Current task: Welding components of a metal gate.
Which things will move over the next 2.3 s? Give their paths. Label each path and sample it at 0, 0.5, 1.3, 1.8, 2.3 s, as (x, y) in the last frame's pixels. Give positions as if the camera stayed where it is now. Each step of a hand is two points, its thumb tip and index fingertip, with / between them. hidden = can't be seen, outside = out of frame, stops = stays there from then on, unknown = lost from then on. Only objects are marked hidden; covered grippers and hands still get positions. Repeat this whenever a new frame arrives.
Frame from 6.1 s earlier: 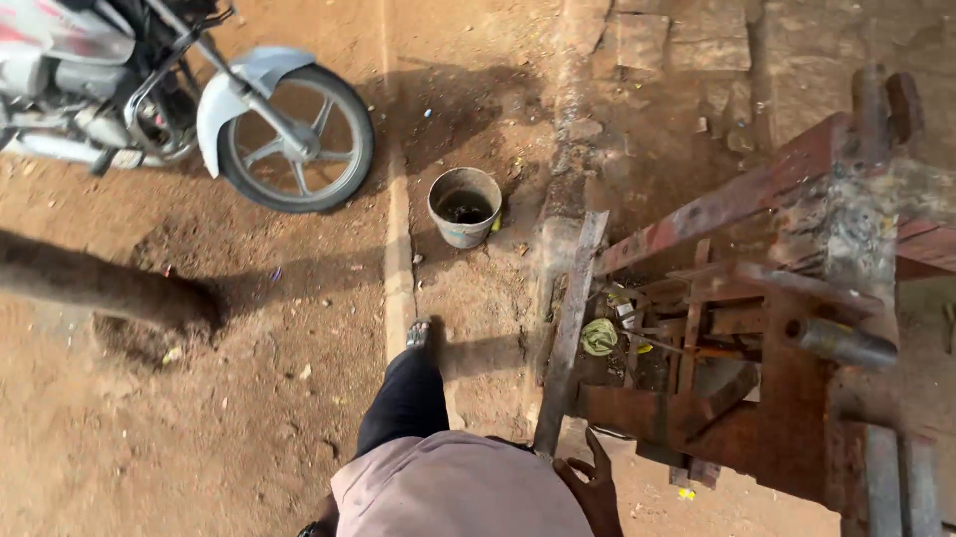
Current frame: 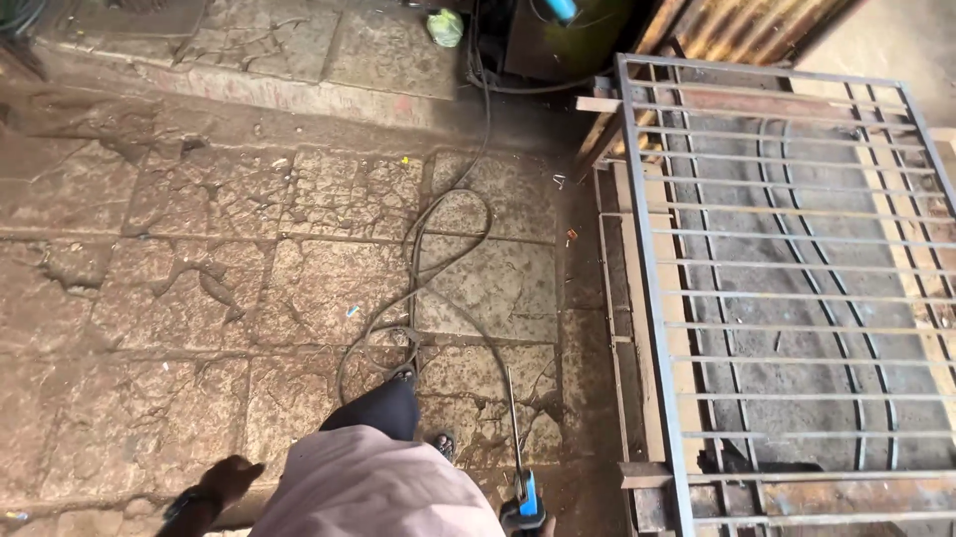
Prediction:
blue and black welding electrode holder with rod and cable: hidden (615, 337) (703, 84) (676, 81) (663, 88)

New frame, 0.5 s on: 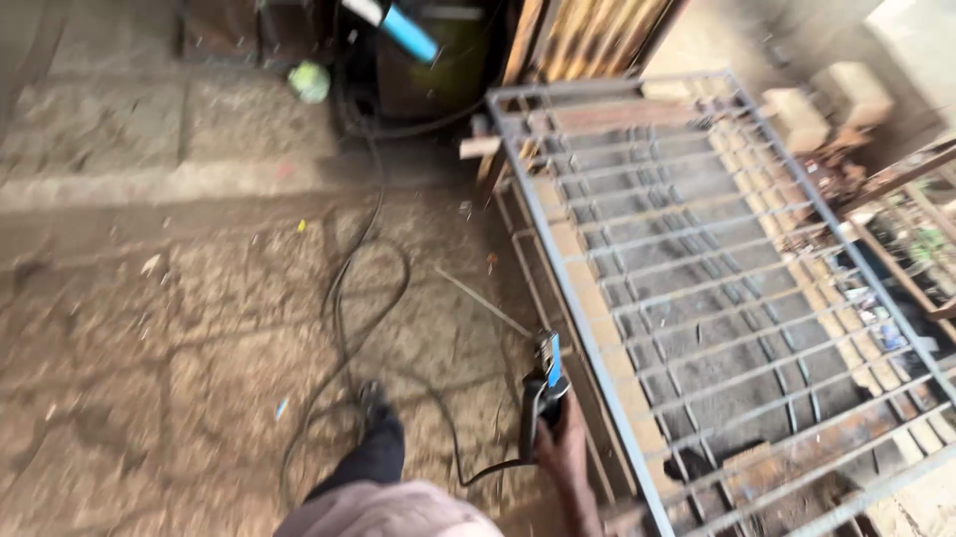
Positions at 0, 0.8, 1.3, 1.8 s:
blue and black welding electrode holder with rod and cable: (547, 391) (559, 130) (536, 123) (526, 131)
right hand: (540, 420)/(561, 383) (526, 142)/(555, 132) (508, 145)/(534, 139) (505, 158)/(529, 150)

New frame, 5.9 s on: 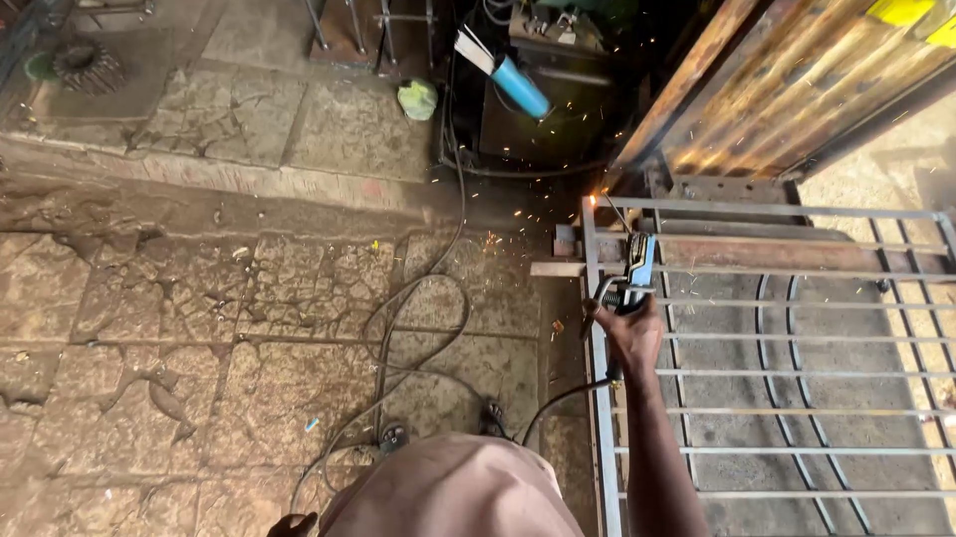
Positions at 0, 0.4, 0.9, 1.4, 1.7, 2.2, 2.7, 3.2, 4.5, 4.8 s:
blue and black welding electrode holder with rod and cable: (635, 283) (625, 282) (624, 286) (635, 299) (659, 324) (620, 289) (621, 290) (618, 289) (595, 244) (575, 239)
left hand: (322, 505)/(309, 515) (314, 510)/(304, 518) (314, 512)/(299, 518) (315, 510)/(302, 519) (321, 501)/(311, 509) (304, 499)/(293, 506) (309, 519)/(299, 527) (310, 512)/(301, 517) (313, 487)/(307, 492) (313, 490)/(306, 495)
right hand: (588, 305)/(624, 297) (581, 309)/(619, 303) (580, 308)/(615, 302) (608, 309)/(622, 303) (659, 314)/(656, 306) (576, 310)/(611, 303) (577, 311)/(612, 304) (575, 309)/(609, 304) (573, 291)/(602, 276) (559, 287)/(591, 273)

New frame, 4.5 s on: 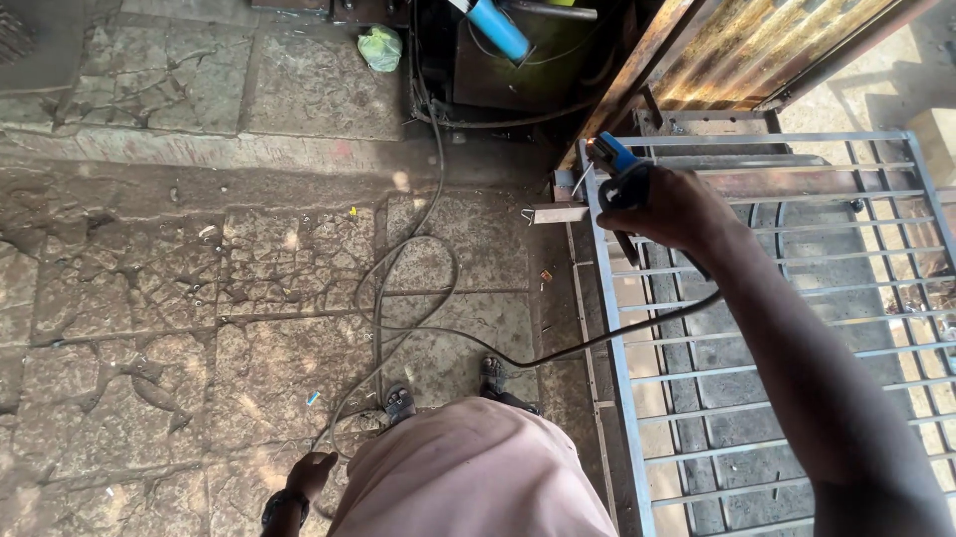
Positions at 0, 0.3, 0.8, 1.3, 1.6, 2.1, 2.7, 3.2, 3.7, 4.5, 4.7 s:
blue and black welding electrode holder with rod and cable: (624, 176) (600, 174) (574, 175) (570, 179) (564, 176) (538, 185) (530, 187) (528, 191) (528, 188) (557, 168) (566, 169)
left hand: (337, 451)/(330, 457) (337, 454)/(329, 460) (334, 458)/(326, 466) (335, 457)/(328, 465) (338, 466)/(328, 473) (331, 464)/(322, 472) (327, 472)/(319, 480) (325, 468)/(318, 477) (328, 468)/(322, 475) (317, 479)/(308, 487) (304, 478)/(299, 487)
right hand: (606, 226)/(630, 209) (587, 224)/(616, 208) (571, 222)/(579, 209) (567, 227)/(585, 195) (562, 224)/(582, 195) (541, 229)/(565, 196) (527, 227)/(550, 192) (527, 230)/(546, 191) (529, 229)/(550, 193) (542, 218)/(562, 193) (550, 210)/(567, 191)

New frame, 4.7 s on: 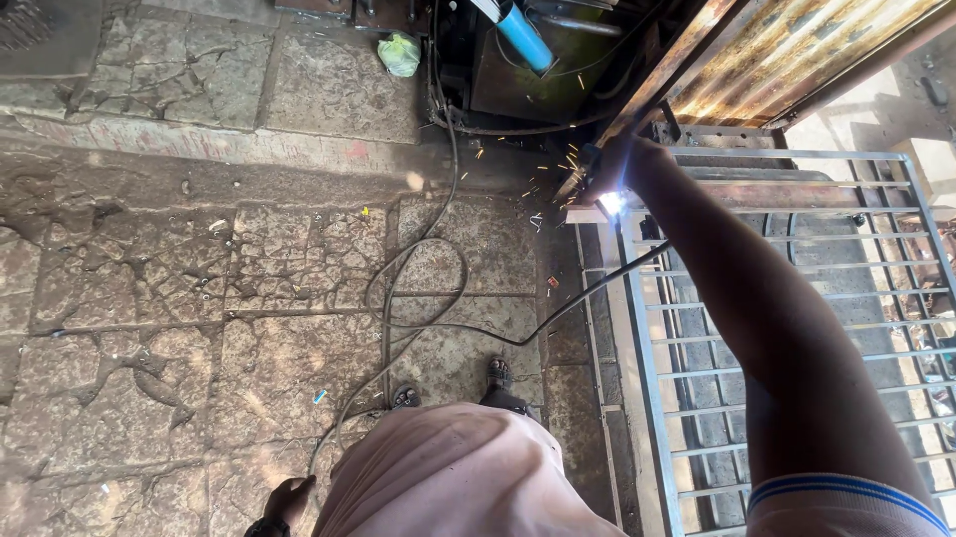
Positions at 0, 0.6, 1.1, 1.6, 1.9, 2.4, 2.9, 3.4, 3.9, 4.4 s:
blue and black welding electrode holder with rod and cable: (600, 167) (610, 163) (612, 166) (615, 165) (617, 165) (617, 168) (620, 164) (680, 306) (566, 288) (556, 223)
left hand: (318, 471)/(311, 481) (308, 474)/(296, 482) (301, 470)/(291, 478) (305, 472)/(293, 480) (307, 470)/(298, 477) (302, 466)/(289, 474) (306, 459)/(297, 468) (288, 394)/(284, 397) (337, 213)/(333, 215) (340, 146)/(325, 148)
right hand: (585, 205)/(599, 188) (600, 205)/(609, 187) (602, 209)/(621, 186) (605, 208)/(631, 183) (605, 209)/(634, 181) (607, 211)/(636, 185) (607, 202)/(617, 168) (631, 307)/(666, 308) (529, 272)/(556, 291) (527, 194)/(547, 226)

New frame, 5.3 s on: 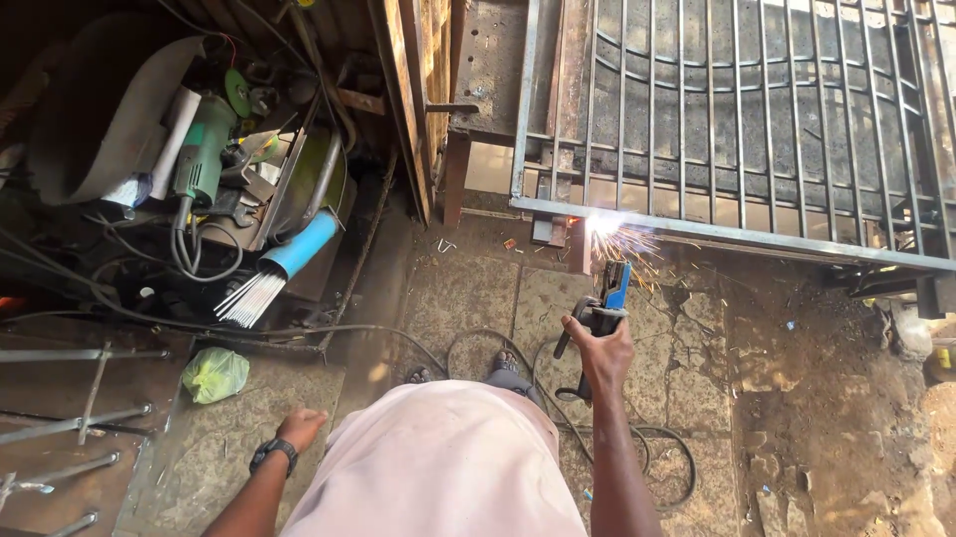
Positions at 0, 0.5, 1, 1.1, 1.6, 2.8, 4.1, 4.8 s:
left hand: (330, 411)/(323, 415) (332, 417)/(326, 422) (321, 410)/(314, 413) (313, 418)/(304, 421) (298, 438)/(290, 443) (305, 425)/(294, 428) (302, 421)/(291, 422) (301, 430)/(292, 434)
right hand: (567, 323)/(596, 318) (577, 324)/(603, 320) (588, 327)/(610, 323) (590, 327)/(611, 324) (592, 324)/(611, 318) (588, 323)/(606, 323) stops

